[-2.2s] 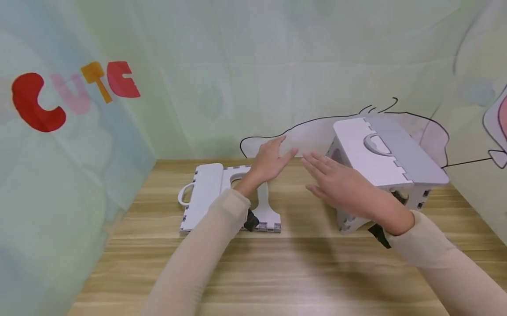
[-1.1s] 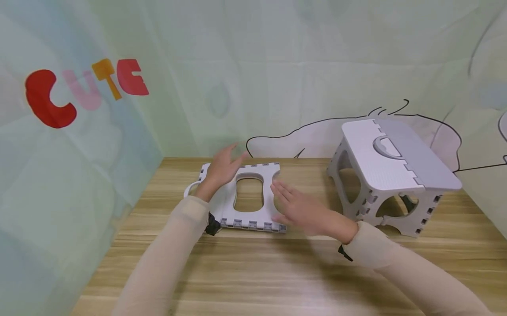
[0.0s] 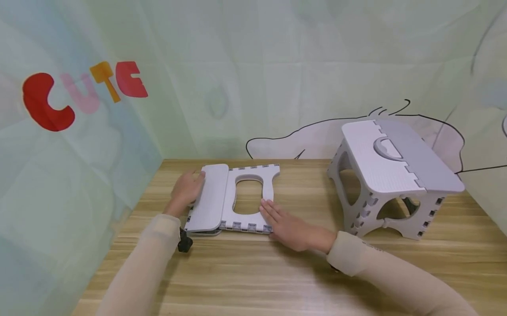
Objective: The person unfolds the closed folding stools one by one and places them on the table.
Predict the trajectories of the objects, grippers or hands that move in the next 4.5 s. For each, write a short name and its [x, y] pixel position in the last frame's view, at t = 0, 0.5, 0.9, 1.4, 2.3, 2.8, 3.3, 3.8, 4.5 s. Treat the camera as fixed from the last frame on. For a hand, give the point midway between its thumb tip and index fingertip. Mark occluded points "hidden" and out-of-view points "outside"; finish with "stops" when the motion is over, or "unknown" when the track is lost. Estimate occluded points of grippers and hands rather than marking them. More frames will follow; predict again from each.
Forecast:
light gray folding stool: [230, 198] [230, 197] [231, 197] [232, 197] [234, 194] [236, 190] [244, 187] [254, 182] [269, 177]
left hand: [190, 170] [188, 179] [188, 185] [186, 184] [182, 177] [181, 171] [184, 159] [191, 150] [205, 135]
right hand: [255, 220] [258, 217] [259, 220] [259, 220] [254, 226] [255, 226] [259, 225] [262, 223] [268, 221]

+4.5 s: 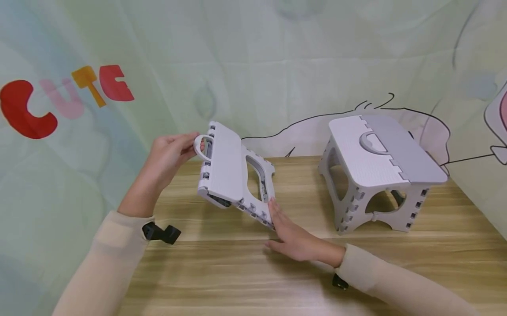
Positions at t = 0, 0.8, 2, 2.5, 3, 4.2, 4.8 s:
light gray folding stool: [238, 176] [251, 173] [270, 170] [276, 170] stops
left hand: [191, 136] [213, 125] [246, 114] [260, 111] [268, 111] [267, 111] [261, 114]

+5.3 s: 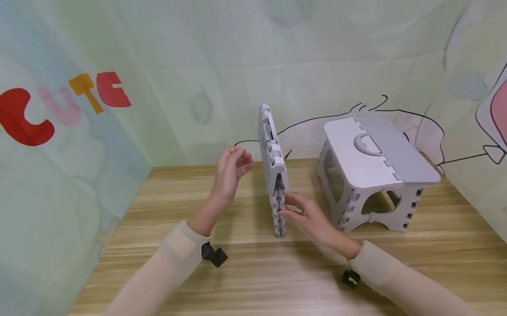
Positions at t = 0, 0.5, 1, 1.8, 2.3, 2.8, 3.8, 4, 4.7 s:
light gray folding stool: [275, 172] [275, 172] [275, 172] [274, 172] [273, 173] [270, 173] [266, 174] [265, 174] [260, 175]
left hand: [235, 152] [262, 192] [268, 200] [266, 200] [260, 200] [255, 201] [245, 203] [243, 203] [235, 204]

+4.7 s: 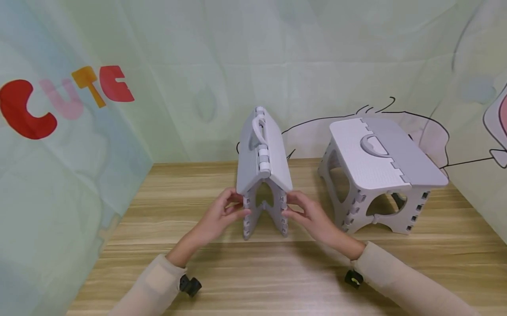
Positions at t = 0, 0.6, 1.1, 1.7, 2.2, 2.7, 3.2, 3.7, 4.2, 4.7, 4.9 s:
light gray folding stool: [265, 174] [262, 174] [259, 174] [257, 175] [255, 174] stops
left hand: [238, 203] [234, 202] [231, 202] [227, 202] [223, 203] [220, 204] [218, 204] [218, 203] [212, 195] [207, 159] [218, 156]
right hand: [272, 204] [271, 203] [271, 203] [271, 203] [271, 202] [271, 202] [272, 202] [272, 202] [278, 195] [285, 157] [270, 149]

